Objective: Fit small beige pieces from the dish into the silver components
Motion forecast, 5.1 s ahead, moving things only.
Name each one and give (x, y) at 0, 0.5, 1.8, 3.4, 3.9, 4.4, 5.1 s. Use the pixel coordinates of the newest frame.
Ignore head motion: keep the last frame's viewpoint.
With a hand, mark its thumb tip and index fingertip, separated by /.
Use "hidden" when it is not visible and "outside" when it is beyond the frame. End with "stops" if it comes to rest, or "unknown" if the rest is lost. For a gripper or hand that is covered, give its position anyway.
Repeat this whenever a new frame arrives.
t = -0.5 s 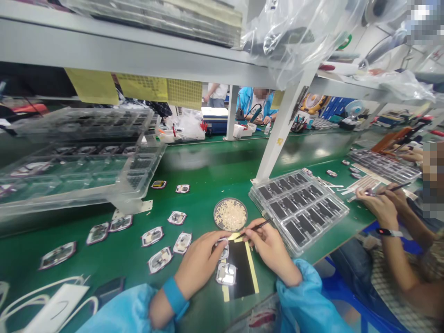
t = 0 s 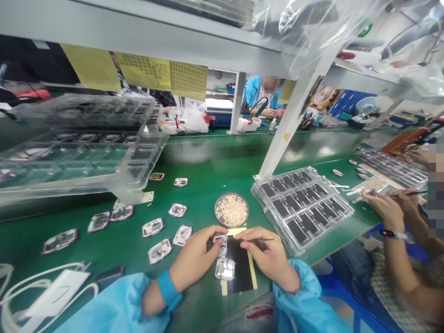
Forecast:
black tweezers: (255, 240) (255, 242) (265, 242) hidden hidden hidden (232, 252)
silver component with purple rim: (221, 245) (221, 245) (218, 247) (201, 278) (196, 273) (201, 271) (207, 260)
left hand: (221, 239)/(228, 234) (220, 239)/(228, 233) (218, 245)/(228, 233) (209, 262)/(214, 255) (216, 271)/(215, 264) (215, 270)/(211, 271) (214, 254)/(215, 262)
right hand: (243, 241)/(243, 241) (240, 244)/(241, 242) (253, 241)/(249, 243) unknown

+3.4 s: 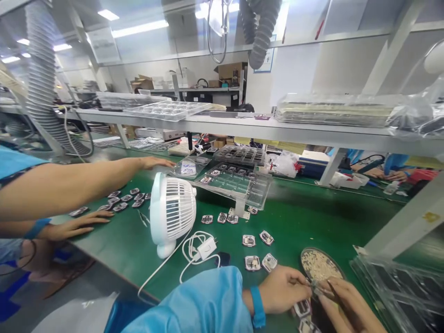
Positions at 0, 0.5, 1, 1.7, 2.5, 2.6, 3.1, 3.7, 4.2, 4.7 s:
black tweezers: hidden hidden hidden (343, 303) (334, 294) (341, 293) (358, 286) (348, 294) (352, 290) (351, 290)
silver component with purple rim: (302, 305) (298, 297) (300, 300) (301, 294) (298, 291) (297, 289) (304, 292) (311, 287) (313, 281) (314, 282)
small dark circuit board: (316, 289) (314, 294) (316, 297) (314, 295) (312, 290) (313, 286) (324, 280) (314, 288) (314, 282) (315, 283)
left hand: (313, 295)/(314, 294) (322, 308)/(316, 305) (318, 309)/(312, 307) (316, 293)/(316, 303) (313, 287)/(309, 298) (313, 285)/(308, 296) (317, 272)/(318, 288) (318, 269)/(319, 274) (326, 290)/(320, 270) (323, 290)/(319, 270)

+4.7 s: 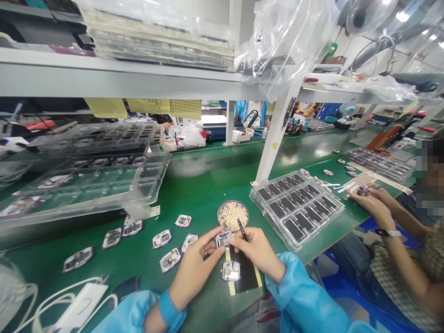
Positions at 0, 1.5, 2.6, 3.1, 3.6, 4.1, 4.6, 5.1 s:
black tweezers: (242, 229) (238, 235) (256, 233) (256, 234) (263, 229) (254, 223) (264, 222) (260, 230)
silver component with purple rim: (224, 239) (224, 241) (200, 207) (182, 192) stops
silver component with purple rim: hidden hidden hidden hidden (114, 224) (230, 237) (229, 240) (229, 241)
small dark circuit board: (225, 239) (225, 240) (200, 207) (182, 192) stops
left hand: (224, 247)/(223, 228) (226, 244)/(224, 240) (199, 206)/(201, 200) (119, 226)/(108, 235) (130, 229)/(113, 231) (236, 247)/(232, 230) (236, 239)/(232, 233) (231, 236)/(232, 234)
right hand: (229, 237)/(235, 248) (226, 241)/(229, 241) (250, 234)/(251, 245) (250, 241)/(251, 245) (255, 232)/(254, 236) (247, 224)/(249, 225) (255, 223)/(257, 224) (247, 232)/(248, 232)

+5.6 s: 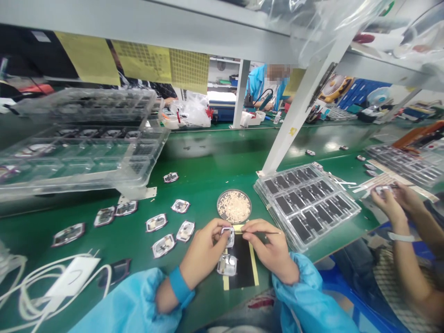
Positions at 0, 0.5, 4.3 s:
silver component with purple rim: (228, 237) (228, 237) (217, 260)
clear plastic tray with black inserts: (307, 203) (307, 203) outside
left hand: (230, 231)/(231, 228) (230, 230)/(232, 227) (229, 261)/(225, 244)
right hand: (246, 234)/(247, 233) (247, 234)/(248, 233) outside

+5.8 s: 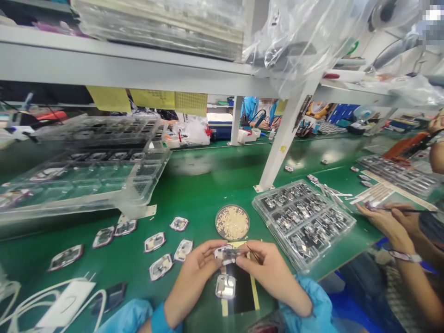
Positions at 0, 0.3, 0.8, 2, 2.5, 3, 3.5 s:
black tweezers: (253, 253) (249, 250) (248, 249) (244, 255) (243, 253) (244, 256) (239, 257)
left hand: (226, 257)/(228, 244) (229, 269)/(228, 242) (228, 265)/(228, 242) (229, 260)/(230, 253) (228, 260)/(228, 257) (227, 259)/(230, 257) (227, 258)/(227, 255)
right hand: (234, 262)/(237, 261) (230, 257)/(237, 269) (231, 253)/(239, 268) (227, 254)/(234, 259) (231, 251)/(231, 248) (231, 259)/(232, 258) (233, 259)/(231, 259)

